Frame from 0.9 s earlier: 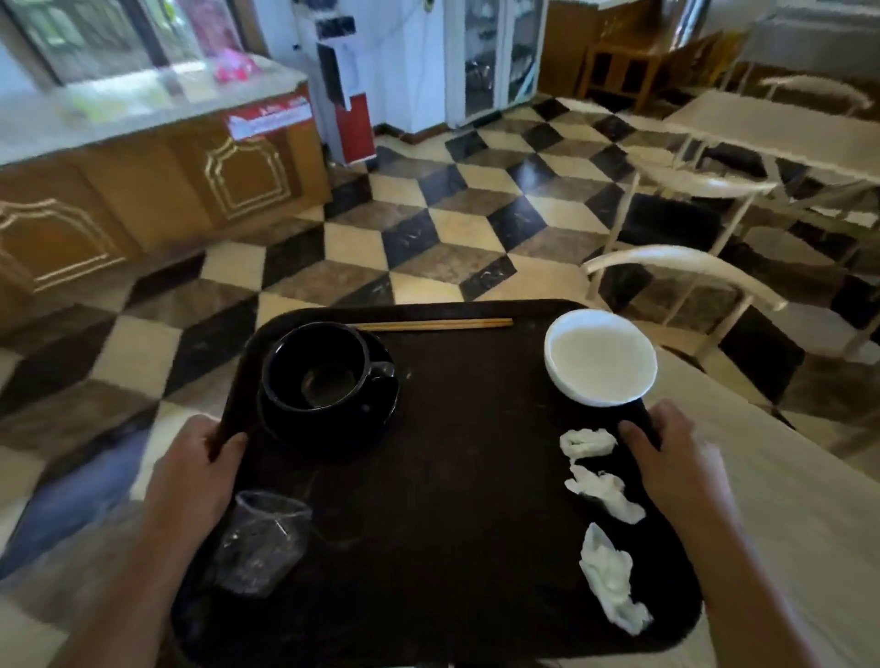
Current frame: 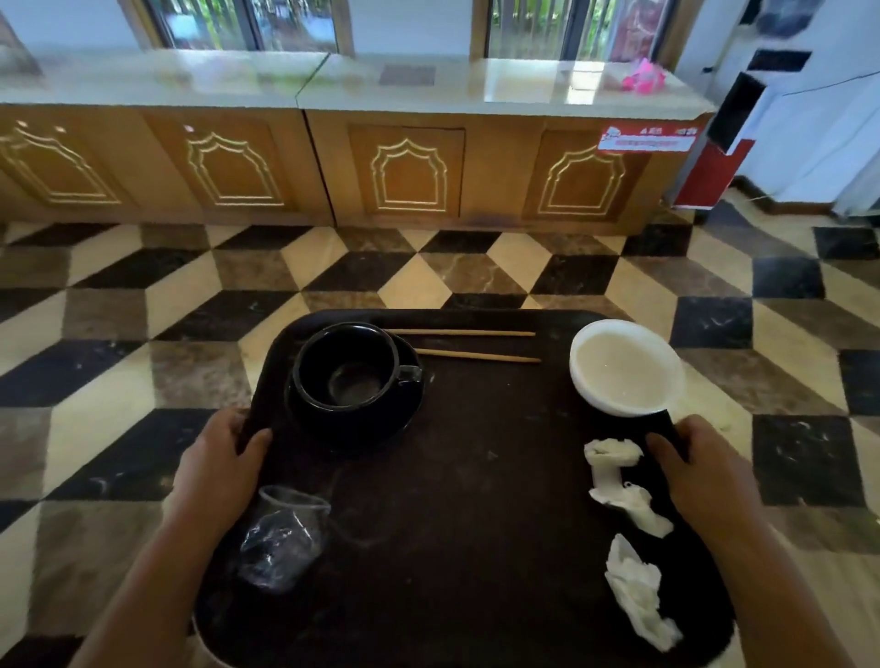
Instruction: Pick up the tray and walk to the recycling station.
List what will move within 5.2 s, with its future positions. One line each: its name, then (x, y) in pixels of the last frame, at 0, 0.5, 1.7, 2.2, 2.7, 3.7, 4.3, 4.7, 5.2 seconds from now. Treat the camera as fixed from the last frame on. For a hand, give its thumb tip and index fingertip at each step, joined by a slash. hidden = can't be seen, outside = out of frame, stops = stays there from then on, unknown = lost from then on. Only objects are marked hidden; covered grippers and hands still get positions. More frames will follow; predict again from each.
dark brown serving tray with dishes: (465, 489) (419, 355) (418, 158) (418, 117) (437, 91) (424, 70) (412, 80) (408, 85) (407, 87)
left hand: (266, 429)/(254, 425) (263, 332)/(254, 335) (335, 149)/(330, 151) (350, 107)/(346, 108) (376, 86)/(374, 85) (372, 65)/(368, 66) (369, 75)/(367, 77) (367, 81)/(364, 82) (365, 83)/(364, 85)
right hand: (648, 433)/(663, 449) (546, 304)/(556, 311) (491, 142)/(495, 141) (482, 106)/(487, 109) (489, 82)/(491, 82) (467, 65)/(471, 65) (454, 79)/(457, 81) (451, 83)/(453, 85) (450, 85)/(453, 85)

